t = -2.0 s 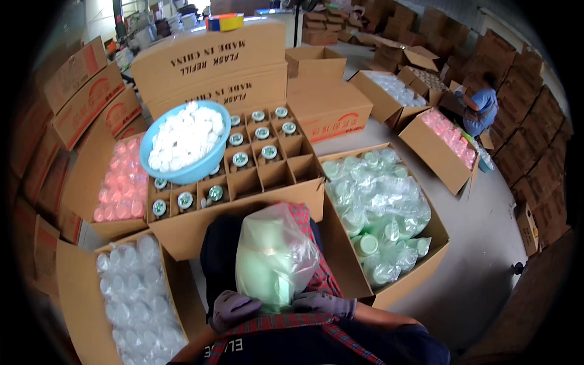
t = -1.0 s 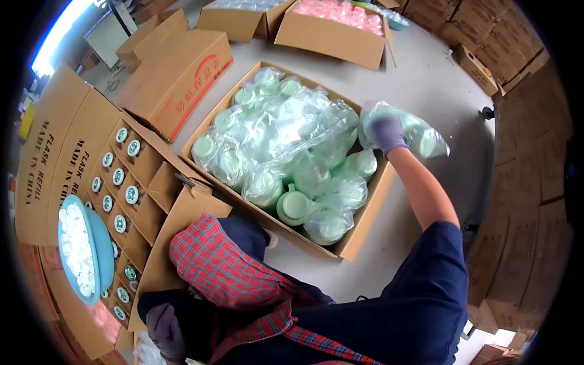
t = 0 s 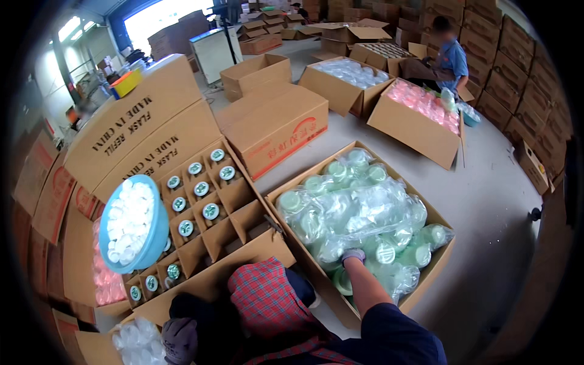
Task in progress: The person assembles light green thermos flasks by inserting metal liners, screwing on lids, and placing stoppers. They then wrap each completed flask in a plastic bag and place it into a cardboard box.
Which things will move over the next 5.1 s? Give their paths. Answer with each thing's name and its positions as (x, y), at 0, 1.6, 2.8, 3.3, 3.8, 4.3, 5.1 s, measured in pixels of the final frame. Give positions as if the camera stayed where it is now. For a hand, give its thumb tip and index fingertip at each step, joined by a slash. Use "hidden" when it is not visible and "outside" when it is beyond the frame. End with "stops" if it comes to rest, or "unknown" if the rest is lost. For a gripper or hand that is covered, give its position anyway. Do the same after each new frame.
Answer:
light green thermos flask: (345, 278) (206, 330) (212, 319) (212, 319) (212, 319) (212, 319) (222, 329)
round green flask base: hidden (184, 299) (175, 240) (188, 262) (179, 262) stops
shiny silver flask liner: (228, 174) (228, 174) (228, 174) (228, 174) (231, 168) (154, 234) (195, 281)
left hand: (196, 328)/(193, 319) (167, 319)/(175, 289) (176, 248)/(168, 228) (174, 256)/(167, 245) (174, 275)/(159, 263) (159, 255)/(111, 221) (190, 316)/(184, 298)
right hand: (346, 254)/(348, 253) (202, 305)/(194, 277) (184, 250)/(189, 230) (186, 231)/(202, 227) (224, 165)/(229, 144) (176, 266)/(183, 197) (193, 284)/(183, 261)

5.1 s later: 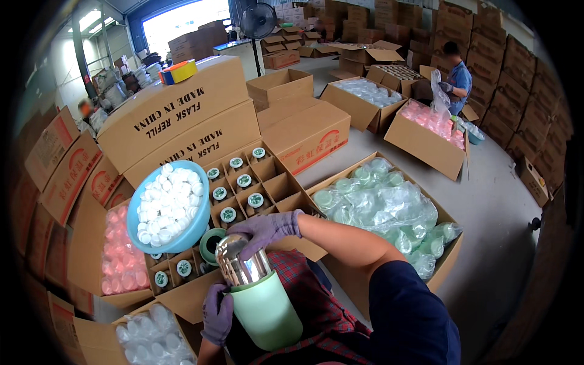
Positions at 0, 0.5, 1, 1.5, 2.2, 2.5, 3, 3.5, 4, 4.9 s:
light green thermos flask: (265, 310) (301, 318) (334, 313) (287, 294) (273, 277) (299, 277) (311, 225) (317, 235) (311, 240) (287, 248)
shiny silver flask liner: (242, 260) hidden hidden hidden hidden hidden hidden (301, 239) (299, 252) (279, 250)
green cup lid: hidden hidden (288, 315) (259, 329) (220, 303) (249, 310) (172, 271) stops
left hand: (229, 300)/(223, 281) (265, 345)/(235, 322) (297, 338)/(276, 286) (269, 337)/(243, 319) (202, 286)/(231, 293) (213, 303)/(224, 292) (185, 278)/(150, 262) (223, 276)/(192, 249) (286, 272)/(243, 226) (271, 278)/(230, 224)
right hand: (244, 260)/(228, 241) (332, 293)/(320, 289) (357, 301)/(341, 293) (313, 302)/(306, 269) (320, 291)/(321, 272) (331, 278)/(333, 269) (342, 235)/(352, 240) (345, 232)/(330, 227) (330, 247)/(317, 239) (308, 248)/(296, 239)

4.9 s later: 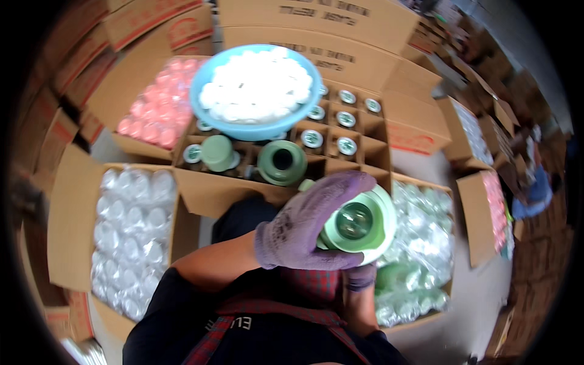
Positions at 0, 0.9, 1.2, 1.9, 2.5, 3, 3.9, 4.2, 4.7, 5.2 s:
light green thermos flask: (359, 222) (357, 197) (368, 228) (281, 272) (289, 266) (289, 266) (285, 274) (291, 261) (303, 274) (308, 271)
round green flask base: (282, 162) (282, 162) (282, 162) (282, 162) (286, 159) (296, 173) (297, 249) (295, 244) (310, 247) (314, 248)
shiny silver flask liner: (354, 221) hidden hidden (283, 261) (294, 256) (294, 256) hidden hidden hidden hidden
white stopper: hidden (295, 163) (293, 211) hidden hidden hidden hidden hidden hidden hidden
left hand: (353, 259)/(368, 179) (281, 155)/(298, 142) (298, 211)/(302, 187) (271, 275)/(274, 248) (273, 163)/(264, 143) (290, 207)/(292, 165) (273, 231)/(288, 228) (257, 221)/(266, 206) (262, 217)/(268, 202) (272, 225)/(284, 202)
right hand: (368, 232)/(361, 214) (388, 231)/(380, 222) (394, 270)/(396, 250) (319, 246)/(310, 236) (293, 156)/(308, 130) (332, 198)/(360, 164) (312, 309)/(301, 267) (309, 331)/(314, 272) (321, 346)/(311, 299) (340, 274)/(340, 226)

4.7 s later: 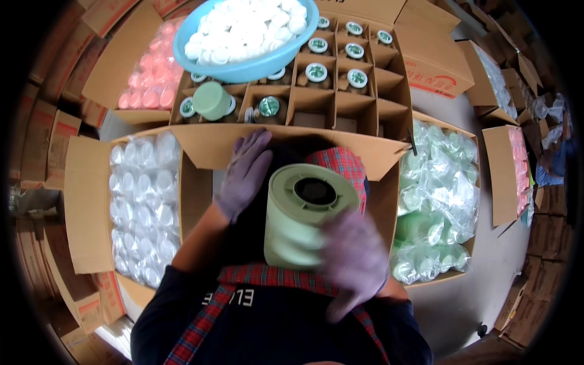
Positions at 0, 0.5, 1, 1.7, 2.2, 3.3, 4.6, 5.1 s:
light green thermos flask: (306, 225) (309, 222) (302, 278) (309, 269) (310, 245) (297, 274) (291, 222) (283, 224)
round green flask base: (314, 193) (317, 194) (304, 279) (324, 275) (323, 239) (328, 276) (301, 166) hidden
small metal tightening tool: (412, 145) (412, 145) (412, 145) (412, 145) (412, 145) (326, 281) hidden (398, 142)
left hand: (262, 160)/(270, 142) (271, 168)/(286, 141) (298, 215)/(310, 220) (278, 231)/(303, 217) (278, 249)/(279, 215) (296, 242)/(310, 226) (257, 232)/(261, 228) (241, 204)/(236, 204)
right hand: (322, 315)/(312, 258) (347, 228)/(349, 167) (315, 295)/(308, 287) (330, 282)/(326, 273) (332, 247)/(323, 227) (335, 293)/(336, 283) (409, 124)/(413, 117) (397, 126)/(415, 115)

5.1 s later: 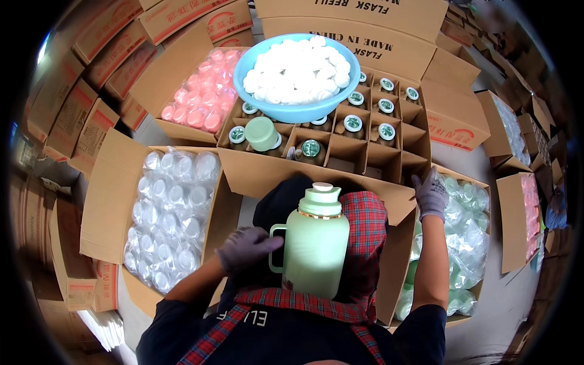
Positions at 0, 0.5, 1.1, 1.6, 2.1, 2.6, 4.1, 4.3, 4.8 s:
light green thermos flask: (315, 248) (322, 240) (322, 251) (331, 252) (327, 249) (327, 249) (429, 295) (414, 277) (420, 270)
green cup lid: (261, 133) (317, 159) (316, 194) (334, 198) (340, 206) stops
white stopper: (322, 188) (343, 189) hidden hidden hidden hidden hidden hidden hidden
clear plastic bag: hidden hidden hidden (475, 262) (412, 123) (387, 156) (436, 297) (418, 277) (420, 270)
left hand: (275, 229)/(268, 230) (316, 175)/(313, 135) (307, 193)/(331, 169) (331, 194)/(347, 177) (380, 124)/(370, 92) (306, 164)/(310, 151) (329, 249)/(349, 233) (306, 234)/(323, 218) (293, 210)/(307, 196)
right hand: (417, 176)/(433, 166) (373, 155)/(373, 134) (435, 277)/(445, 277) (455, 241)/(452, 245) (430, 71)/(446, 55) (395, 187)/(395, 175) (428, 280)/(431, 275) (413, 263)/(414, 262) (443, 267)/(443, 269)

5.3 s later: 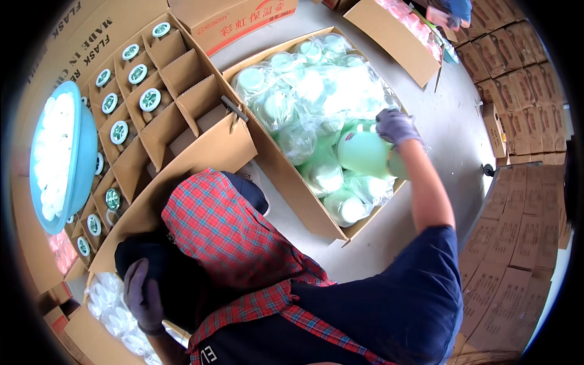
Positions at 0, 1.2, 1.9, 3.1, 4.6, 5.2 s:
light green thermos flask: (367, 153) (178, 272) stops
round green flask base: hidden (155, 243) (124, 199) (104, 183) (59, 284) (59, 284)
shiny silver flask liner: (151, 101) (151, 101) (151, 101) (151, 101) (118, 150) (157, 156)
left hand: (151, 284)/(145, 265) (139, 340)/(147, 340) (124, 227)/(108, 200) (103, 194)/(86, 167) (84, 187)/(26, 185) (58, 192)/(42, 192)
right hand: (384, 126)/(381, 120) (193, 240)/(181, 204) (100, 160)/(97, 148) (128, 196)/(99, 166) (87, 190)/(53, 102) (114, 156)/(108, 133)

